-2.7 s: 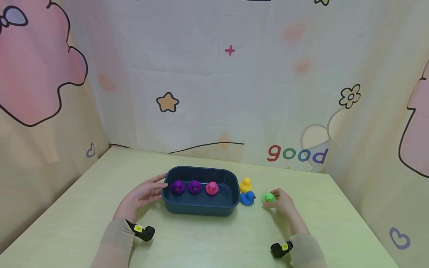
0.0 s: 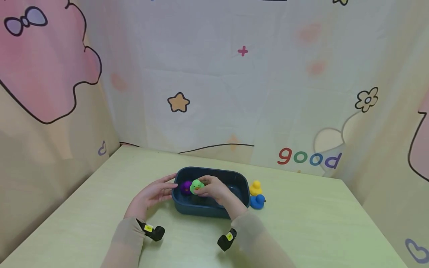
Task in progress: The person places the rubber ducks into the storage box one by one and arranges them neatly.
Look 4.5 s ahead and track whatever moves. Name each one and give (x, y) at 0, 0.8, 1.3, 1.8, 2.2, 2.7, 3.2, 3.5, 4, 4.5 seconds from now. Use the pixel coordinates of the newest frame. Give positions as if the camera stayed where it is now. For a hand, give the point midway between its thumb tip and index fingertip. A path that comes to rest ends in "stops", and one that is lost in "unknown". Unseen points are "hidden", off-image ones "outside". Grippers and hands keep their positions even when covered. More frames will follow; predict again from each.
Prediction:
green rubber duck: (197, 187) (184, 197) stops
blue rubber duck: (257, 202) (257, 202) (257, 202) (257, 202) (257, 202) (257, 202) (257, 201) (258, 201) (267, 200) (268, 202)
right hand: (198, 183) (189, 194) (192, 195) (208, 180) (245, 178) (258, 190) (258, 195) (258, 195) (266, 194) (267, 195)

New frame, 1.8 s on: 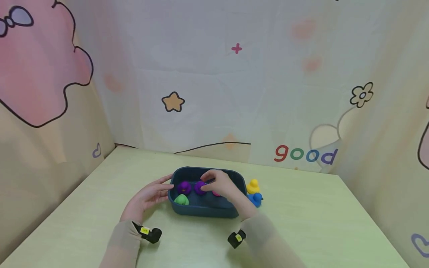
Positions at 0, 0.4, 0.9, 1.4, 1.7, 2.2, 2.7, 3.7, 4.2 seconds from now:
blue rubber duck: (255, 199) (255, 199) (255, 199) (255, 200) (255, 199) (264, 198) stops
right hand: (205, 180) (242, 177) (255, 188) (255, 193) (256, 194) (263, 192) (265, 193) stops

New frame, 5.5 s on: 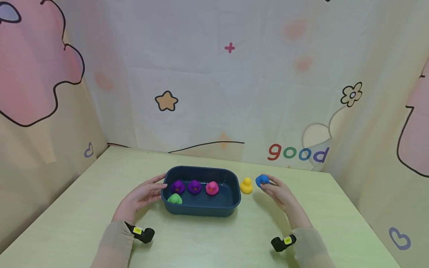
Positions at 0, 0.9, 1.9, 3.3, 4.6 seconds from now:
blue rubber duck: (262, 181) (217, 174) (194, 195) (194, 200) (194, 200)
right hand: (261, 176) (218, 171) (195, 192) (204, 187) (246, 175)

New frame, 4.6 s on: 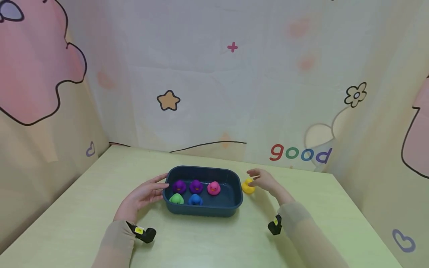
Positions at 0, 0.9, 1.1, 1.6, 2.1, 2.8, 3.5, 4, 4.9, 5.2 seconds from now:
yellow rubber duck: (249, 187) (248, 187) (249, 186) (254, 187) (255, 191) (255, 194) (255, 194) (256, 194) (258, 184) (260, 176)
right hand: (248, 176) (248, 180) (249, 180) (256, 182) (257, 185) (256, 190) (257, 183) (254, 190) (256, 180) (259, 172)

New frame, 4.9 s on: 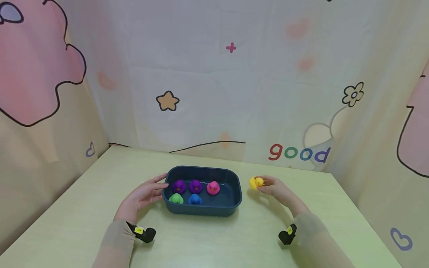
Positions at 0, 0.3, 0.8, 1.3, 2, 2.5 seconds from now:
yellow rubber duck: (257, 183) (259, 176) (246, 170) (225, 176) (213, 192) (212, 198)
right hand: (255, 179) (258, 172) (246, 167) (226, 172) (213, 188) (213, 194)

